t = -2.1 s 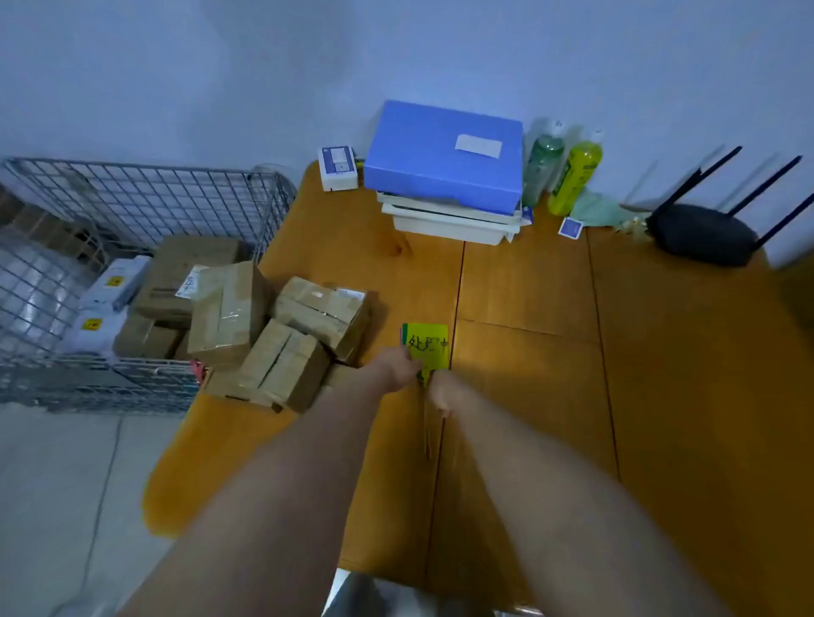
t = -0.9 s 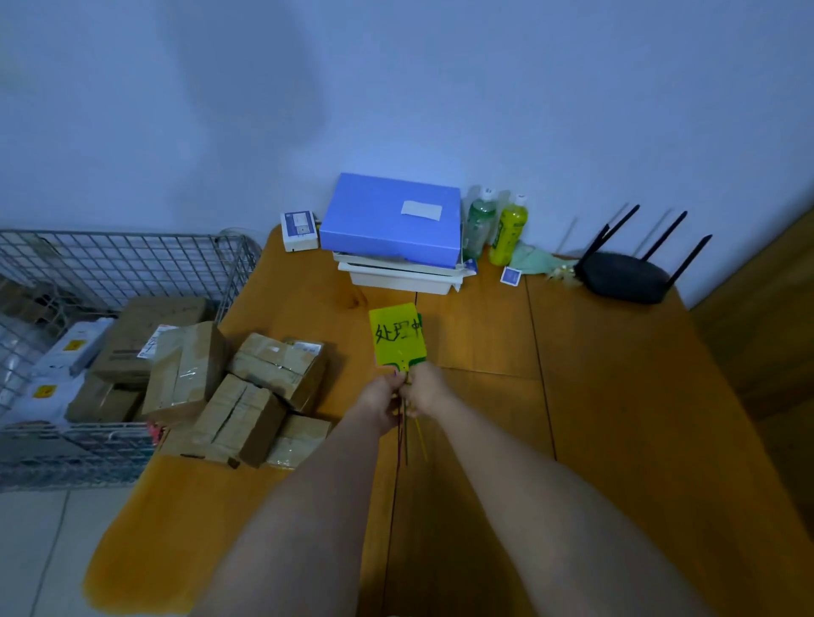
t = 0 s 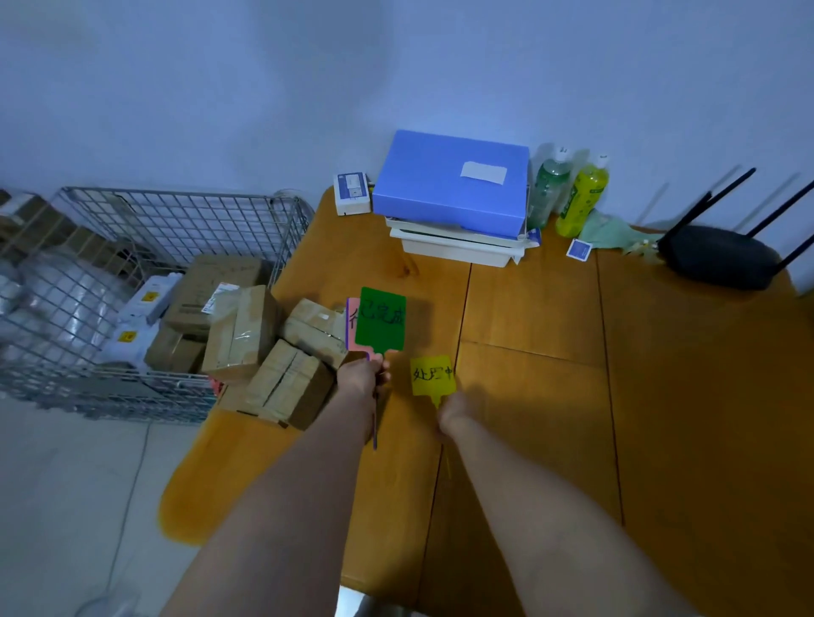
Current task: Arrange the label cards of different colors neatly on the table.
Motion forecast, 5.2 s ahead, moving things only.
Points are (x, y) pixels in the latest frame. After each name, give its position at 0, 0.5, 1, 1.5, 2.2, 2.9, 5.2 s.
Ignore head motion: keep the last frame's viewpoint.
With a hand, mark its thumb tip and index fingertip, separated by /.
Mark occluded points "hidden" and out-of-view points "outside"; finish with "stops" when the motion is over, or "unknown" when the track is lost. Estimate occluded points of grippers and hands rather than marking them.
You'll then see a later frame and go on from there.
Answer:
green label card: (380, 319) (404, 329) (425, 323) (503, 342) (542, 401) (525, 399) (525, 398)
pink label card: (354, 326) (378, 330) (399, 321) (471, 334) (441, 384) (463, 378) (657, 425)
purple label card: (347, 326) (369, 329) (392, 343) (481, 307) (420, 387) (437, 372) (593, 390)
left hand: (380, 360)/(385, 365) (392, 370)/(393, 373) (422, 367)/(424, 373) (504, 399)/(498, 399) (464, 419)/(475, 431) (465, 412)/(465, 414) (630, 426)/(638, 426)
right hand: (441, 411)/(440, 407) (416, 412)/(419, 416) (429, 358)/(422, 374) (498, 389)/(505, 396) (562, 429)/(548, 432) (541, 427)/(533, 430) (706, 469)/(691, 464)

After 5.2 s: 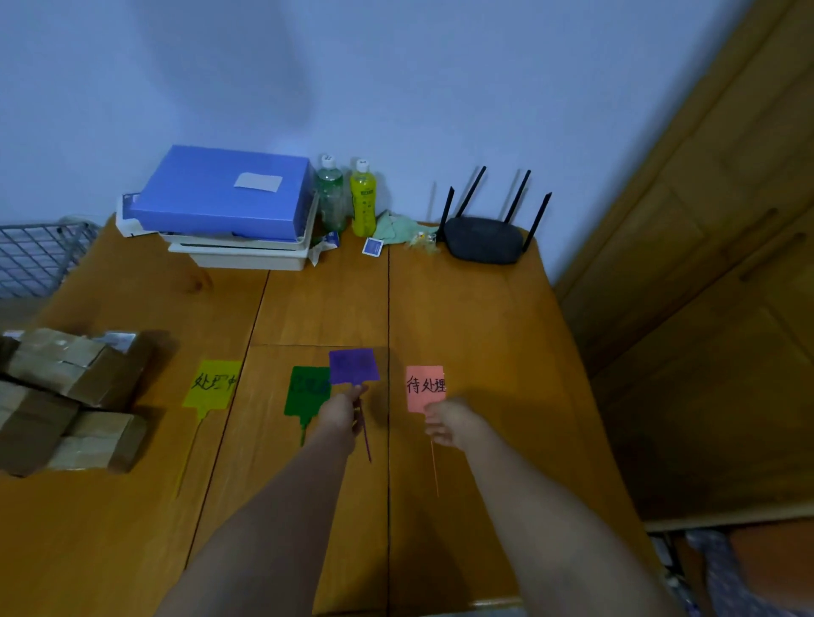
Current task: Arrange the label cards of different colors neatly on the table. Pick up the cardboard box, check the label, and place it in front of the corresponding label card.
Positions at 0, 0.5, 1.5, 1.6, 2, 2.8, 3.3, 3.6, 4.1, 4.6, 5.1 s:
purple label card: (354, 366) (445, 341) (536, 390) stops
short cardboard box with white label: (28, 429) (28, 429) (28, 429) (28, 429) (28, 429) (28, 429) (28, 429) (44, 410) (61, 383) (124, 294) (149, 258)
left hand: (363, 390)/(370, 389) (456, 394)/(463, 391) (409, 422)/(410, 426) (410, 420)/(410, 423) (390, 405)/(390, 408) (97, 435)/(107, 446) outside (23, 426)/outside outside (0, 290)/(54, 317) (34, 255)/(67, 247)
right hand: (426, 414)/(426, 413) (454, 404)/(456, 407) (559, 420)/(554, 424) (561, 424)/(561, 428) (534, 407)/(529, 406) (210, 409)/(210, 428) (126, 386)/(124, 401) (138, 391)/(141, 405) (135, 363)/(128, 380) (74, 261)/(125, 276) (52, 265)/(51, 205)

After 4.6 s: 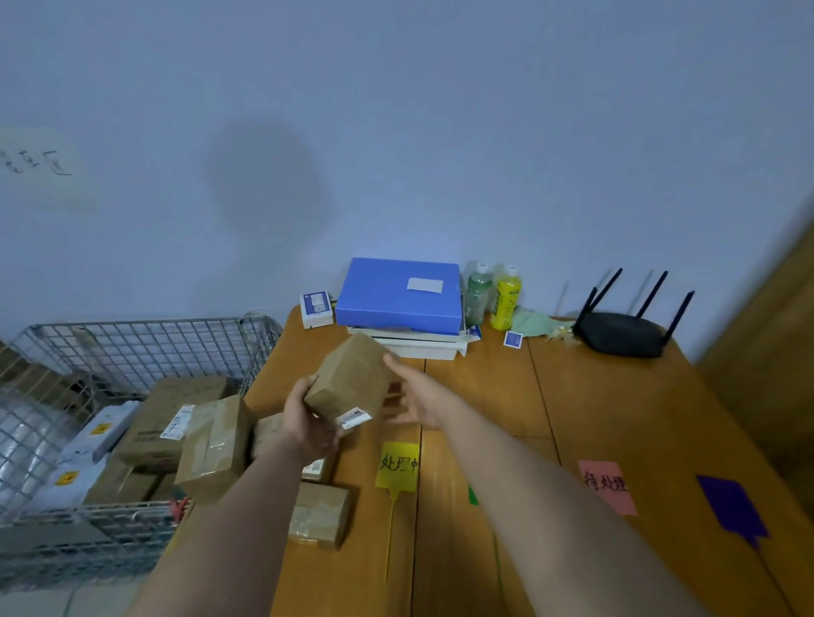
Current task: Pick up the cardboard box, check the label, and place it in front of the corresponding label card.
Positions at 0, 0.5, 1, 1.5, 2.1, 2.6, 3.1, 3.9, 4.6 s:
short cardboard box with white label: (352, 380) (383, 351) (370, 328) (374, 319) (404, 297) (426, 268) (458, 318) (491, 538) (496, 529)
left hand: (322, 377)/(346, 399) (347, 350)/(360, 344) (325, 316)/(359, 319) (313, 287)/(360, 303) (387, 280)/(395, 271) (406, 256)/(414, 236) (437, 300)/(427, 288) (488, 529)/(475, 516) (491, 524)/(470, 506)
right hand: (379, 355)/(383, 366) (387, 359)/(380, 315) (367, 335)/(380, 289) (372, 327)/(405, 304) (435, 288)/(428, 293) (454, 263)/(461, 235) (486, 307)/(484, 292) (514, 522)/(502, 533) (516, 509)/(513, 522)

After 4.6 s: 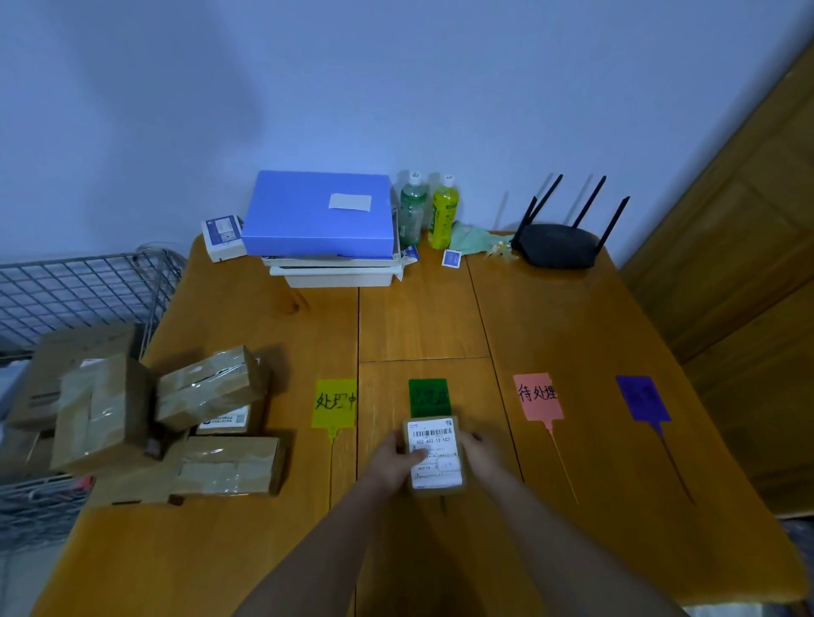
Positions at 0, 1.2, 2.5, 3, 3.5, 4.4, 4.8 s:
long taped cardboard box with white label: (226, 466) (215, 515) (364, 319) (370, 140) (395, 158) (431, 405) (537, 432)
left hand: (429, 454)/(409, 437) (215, 474)/(228, 513) (353, 329)/(360, 322) (326, 170)/(342, 120) (354, 182)/(368, 142) (419, 403)/(421, 404) (542, 435)/(521, 434)
right hand: (454, 433)/(451, 445) (255, 480)/(259, 498) (369, 301)/(372, 289) (391, 104)/(406, 57) (414, 119)/(425, 88) (439, 390)/(433, 396) (551, 419)/(547, 418)

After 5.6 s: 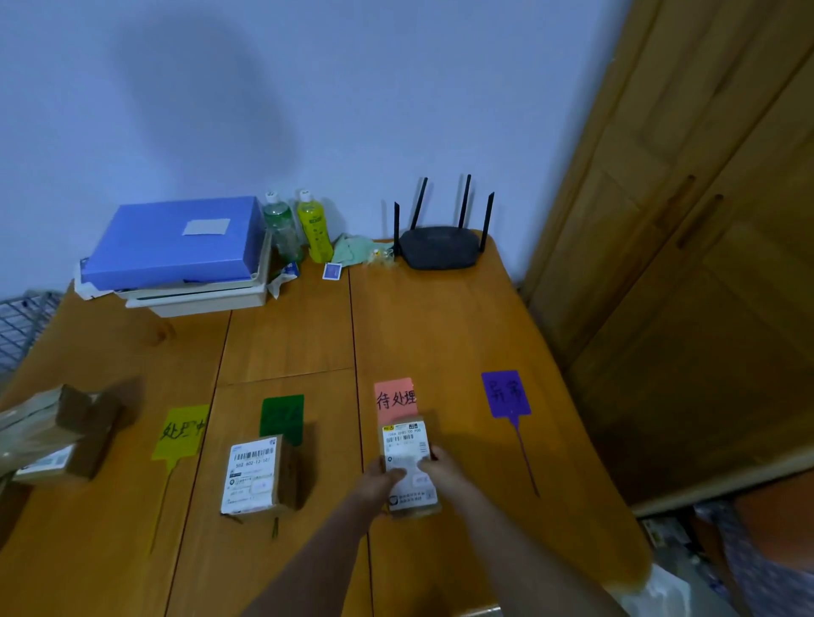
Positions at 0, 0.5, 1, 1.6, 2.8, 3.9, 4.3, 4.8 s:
large taped cardboard box with white label: outside outside outside outside outside (62, 452) (132, 506) (75, 512)
left hand: (405, 471)/(404, 464) (363, 437)/(361, 441) (51, 427)/(56, 433) outside outside (56, 444)/(58, 449) (142, 522)/(147, 509) (32, 465)/(15, 456)
right hand: (420, 466)/(416, 455) (422, 420)/(424, 432) (169, 394)/(176, 401) outside outside (97, 436)/(124, 432) (140, 516)/(152, 509) (79, 444)/(117, 425)

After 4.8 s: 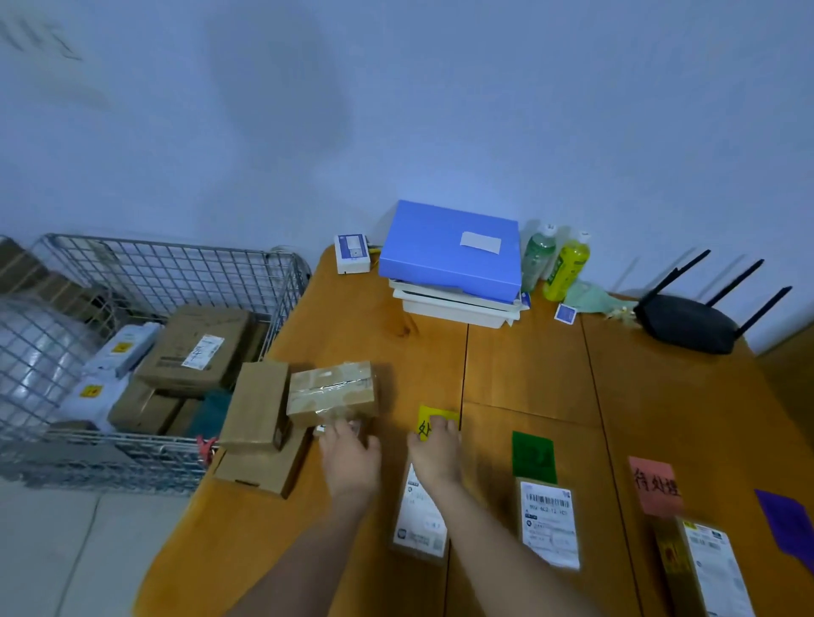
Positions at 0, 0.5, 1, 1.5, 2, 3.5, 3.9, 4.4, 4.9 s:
cardboard box with orange fragile sticker: (333, 392) (332, 390) (363, 327) (455, 248) (641, 176) outside outside outside outside
left hand: (369, 437)/(348, 420) (352, 419)/(327, 381) (346, 327)/(351, 331) (432, 242)/(437, 238) (590, 169)/(549, 134) outside/(384, 615) (384, 601)/(392, 586) (367, 533)/(362, 520) (282, 428)/(238, 405)
right hand: (414, 433)/(429, 422) (354, 384)/(365, 401) (427, 292)/(406, 318) (488, 242)/(480, 231) (729, 170)/(694, 132) outside outside (447, 559)/(442, 564) (312, 458)/(312, 461)

